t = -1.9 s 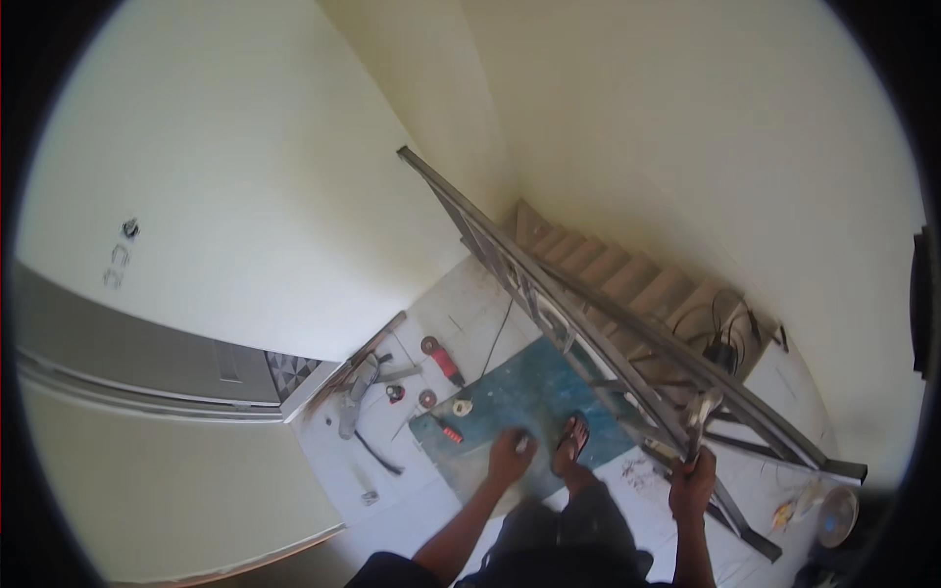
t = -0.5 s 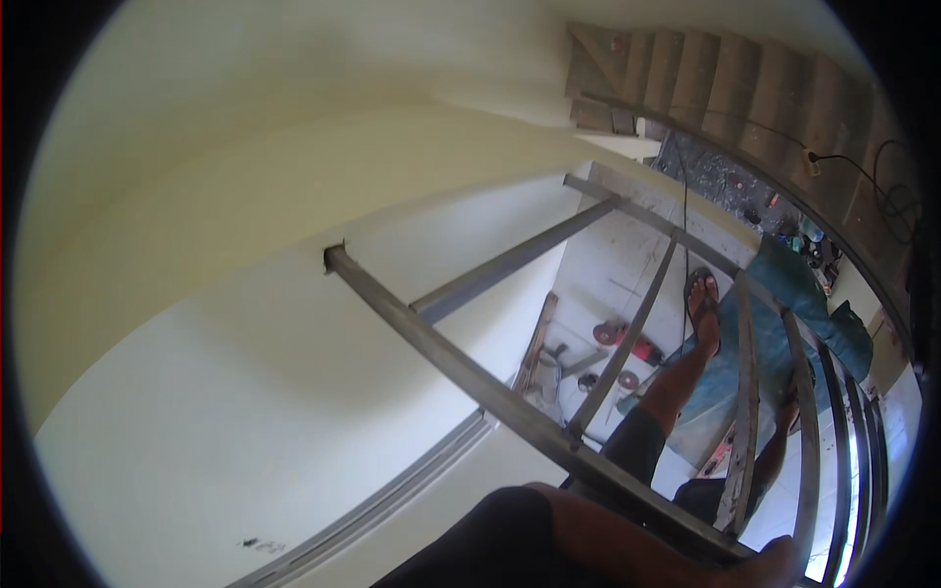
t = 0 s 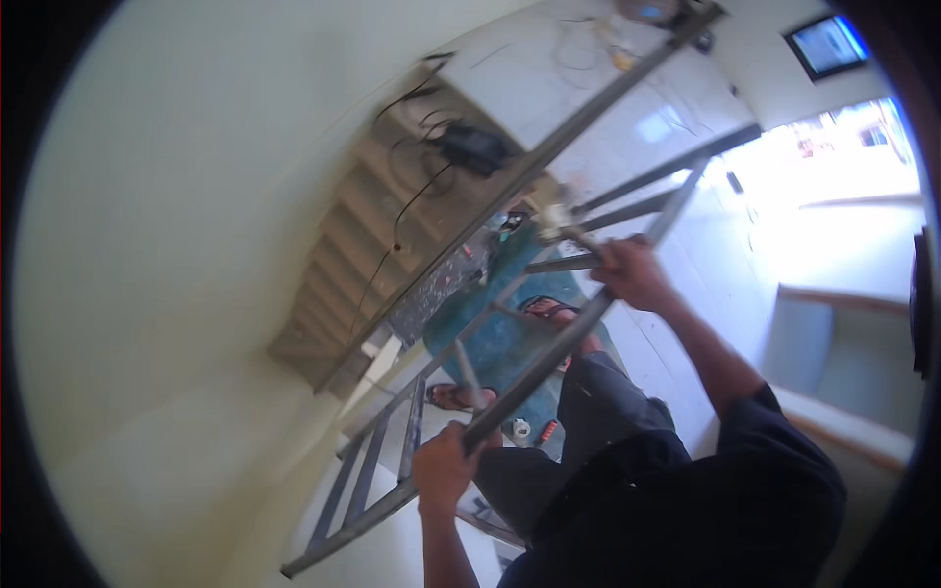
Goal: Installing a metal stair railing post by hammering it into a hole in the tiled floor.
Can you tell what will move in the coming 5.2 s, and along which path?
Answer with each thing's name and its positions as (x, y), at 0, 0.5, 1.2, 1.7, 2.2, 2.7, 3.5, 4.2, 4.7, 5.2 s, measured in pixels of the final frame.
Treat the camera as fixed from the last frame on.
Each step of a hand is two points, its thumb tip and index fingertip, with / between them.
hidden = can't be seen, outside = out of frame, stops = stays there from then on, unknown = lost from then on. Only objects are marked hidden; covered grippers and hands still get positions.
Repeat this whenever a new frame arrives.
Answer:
hammer with orange and black handle: (576, 235) (675, 247) (755, 197) (712, 165) (717, 160) (713, 159) (712, 163) (719, 148) (714, 160) (710, 163)
metal railing panel with square post: (493, 360) (586, 265) (623, 216) (634, 190) (628, 198) (626, 198) (626, 199) (631, 196) (624, 201) (623, 201)
left hand: (482, 448)/(461, 439) (603, 300)/(572, 272) (677, 181)/(655, 165) (677, 176)/(663, 173) (667, 183)/(657, 173) (665, 184)/(654, 175) (665, 184)/(654, 179) (673, 179)/(661, 180) (666, 186)/(653, 186) (664, 185)/(654, 185)
right hand: (600, 274)/(615, 267) (690, 282)/(688, 271) (759, 220)/(751, 216) (731, 194)/(720, 187) (738, 189)/(726, 179) (736, 192)/(724, 183) (735, 194)/(722, 186) (738, 185)/(727, 177) (737, 187)/(725, 180) (734, 190)/(723, 184)

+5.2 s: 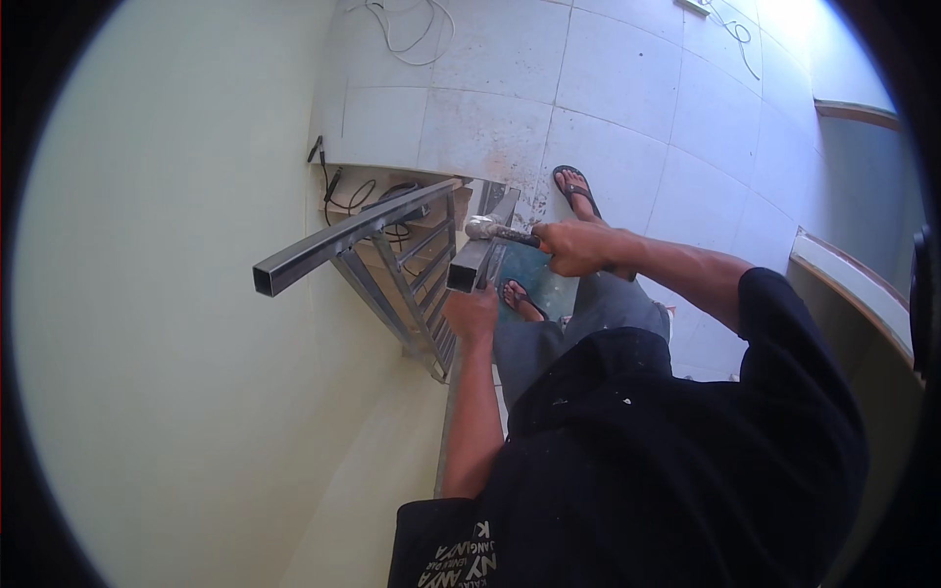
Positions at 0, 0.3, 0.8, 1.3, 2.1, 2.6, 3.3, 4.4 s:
hammer with orange and black handle: (512, 235) (547, 215) (649, 163) (680, 144) (703, 114) (740, 134) (745, 143) (693, 101)
metal railing panel with square post: (487, 268) (467, 307) (462, 355) (473, 367) (478, 379) (476, 377) (473, 367) (476, 345)
small metal piece: hidden hidden hidden (568, 333) hidden hidden hidden (603, 320)
left hand: (485, 280)/(475, 286) (491, 277)/(472, 277) (494, 282)/(467, 270) (579, 324)/(569, 329) (480, 249)/(433, 274) (478, 249)/(441, 256) (478, 252)/(436, 257) (610, 317)/(607, 317)
right hand: (561, 248)/(550, 236) (582, 249)/(574, 237) (666, 190)/(667, 184) (699, 159)/(707, 164) (723, 130)/(730, 133) (757, 151)/(763, 157) (760, 159)/(767, 166) (713, 106)/(721, 107)

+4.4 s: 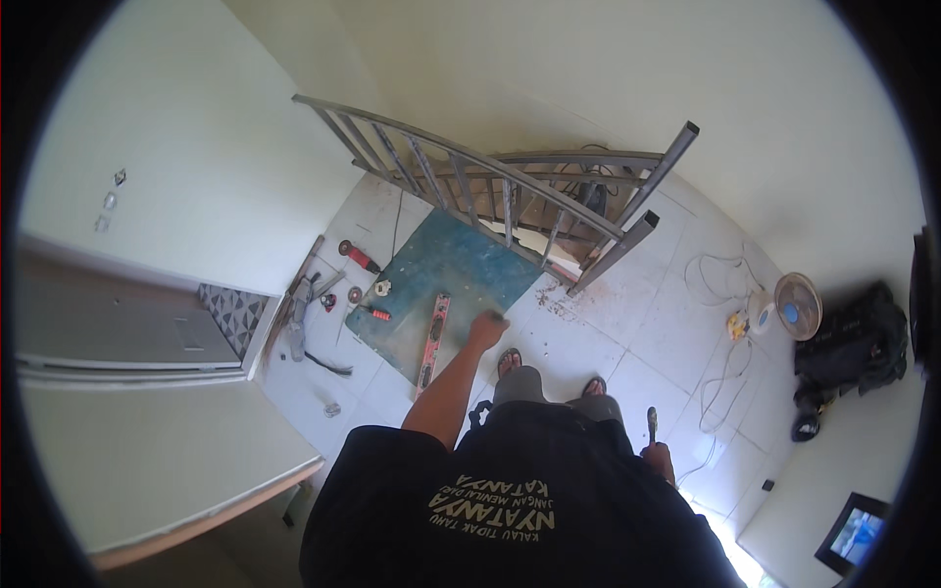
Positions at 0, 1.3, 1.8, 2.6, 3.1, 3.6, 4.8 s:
hammer with orange and black handle: (653, 431) (759, 368) (754, 322) (754, 312) (759, 316) (764, 317) (764, 331)
small metal piece: (501, 319) (673, 284) (652, 412) (696, 421) (703, 422) (698, 414) (700, 404)
left hand: (507, 325)/(499, 324) (684, 288)/(672, 289) (657, 403)/(655, 411) (702, 412)/(698, 415) (707, 414)/(703, 417) (705, 405)/(700, 410) (707, 396)/(701, 401)
right hand: (648, 445)/(645, 454) (759, 381)/(758, 390) (761, 337)/(761, 337) (766, 326)/(764, 322) (767, 327)/(768, 325) (772, 330)/(771, 329) (771, 344)/(771, 346)

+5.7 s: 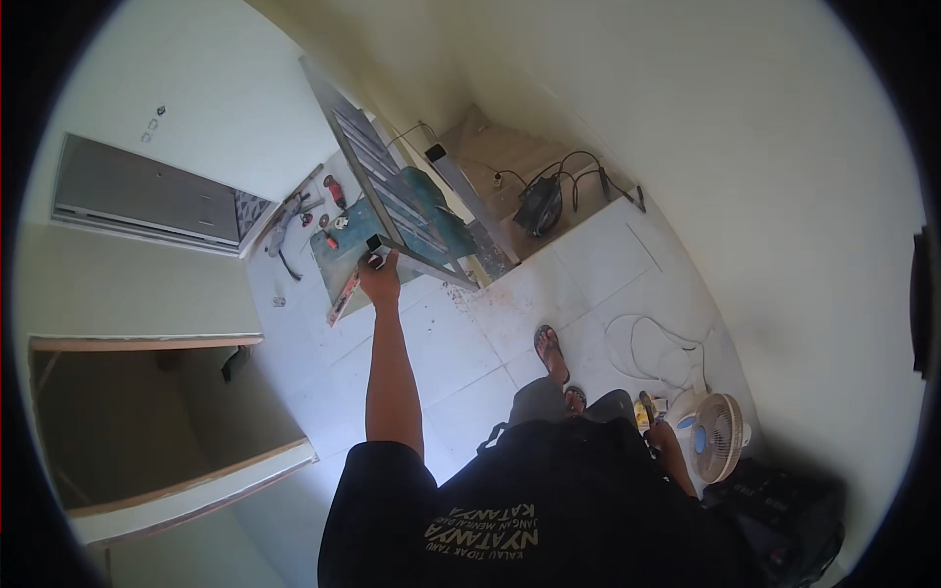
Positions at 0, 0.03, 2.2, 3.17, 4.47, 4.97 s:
hammer with orange and black handle: (650, 412) (652, 409) (667, 271) (541, 369) (340, 414) (321, 459)
metal railing panel with square post: (394, 198) (396, 198) (391, 180) stops
small metal piece: (375, 262) (376, 262) (548, 430) (499, 509) (253, 359) (272, 358)
left hand: (395, 254)/(371, 255) (393, 252)/(371, 253) (554, 421)/(553, 426) (495, 506)/(500, 504) (256, 352)/(259, 354) (273, 361)/(276, 359)
right hand: (647, 434)/(649, 439) (649, 432)/(650, 437) (681, 285)/(688, 287) (556, 379)/(564, 377) (335, 428)/(339, 431) (313, 464)/(315, 464)

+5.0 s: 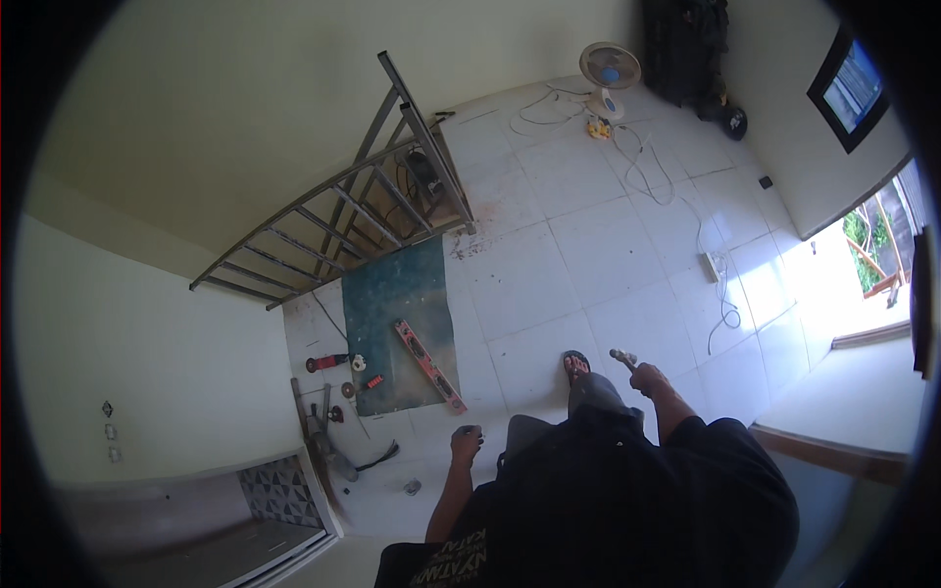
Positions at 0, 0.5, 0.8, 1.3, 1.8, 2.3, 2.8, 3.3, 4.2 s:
hammer with orange and black handle: (629, 365) (628, 448) (628, 461) (631, 445) (637, 426) (593, 247) (449, 135) (444, 124) (443, 123)
metal railing panel with square post: (346, 223) (346, 223) (346, 223) (346, 223) (346, 223) (346, 223) (348, 218) (363, 217) (362, 211)
small metal piece: (473, 431) (440, 458) (456, 487) (455, 467) (462, 450) (415, 274) hidden hidden hidden
left hand: (477, 426)/(477, 429) (449, 455)/(448, 456) (463, 482)/(463, 484) (466, 465)/(464, 466) (473, 450)/(470, 454) (441, 280)/(420, 272) (427, 151)/(421, 135) stops
right hand: (637, 379)/(638, 383) (626, 464)/(628, 470) (621, 477)/(624, 481) (627, 462)/(630, 465) (632, 442)/(636, 447) (590, 260)/(592, 267) (448, 149)/(455, 153) (440, 136)/(444, 138) (440, 135)/(444, 138)

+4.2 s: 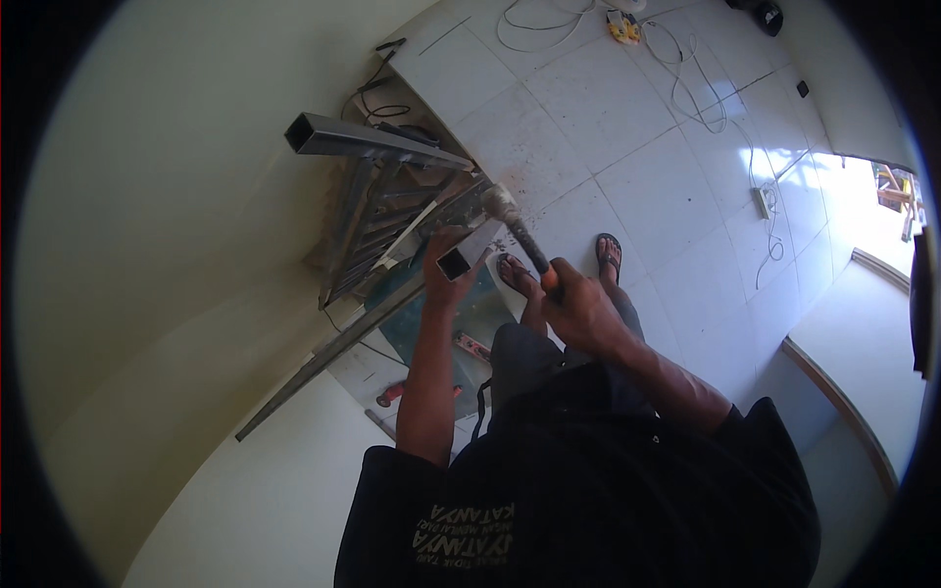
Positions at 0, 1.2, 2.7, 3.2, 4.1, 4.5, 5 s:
hammer with orange and black handle: (529, 247) (539, 238) (705, 237) (714, 256) (667, 333) (585, 338) (488, 341)
metal railing panel with square post: (390, 309) (384, 312) (362, 284) stops
small metal piece: hidden hidden (440, 326) hidden hidden (566, 473) (518, 439)
left hand: (488, 250)/(474, 236) (475, 264)/(453, 244) (455, 319)/(435, 320) (624, 420)/(629, 425) (622, 468)/(626, 467) (563, 470)/(566, 466) (516, 433)/(519, 432)
right hand: (553, 310)/(551, 294) (543, 295)/(544, 278) (706, 265)/(710, 264) (723, 269)/(734, 269) (684, 339)/(695, 342) (660, 352)/(669, 353) (508, 351)/(512, 338)

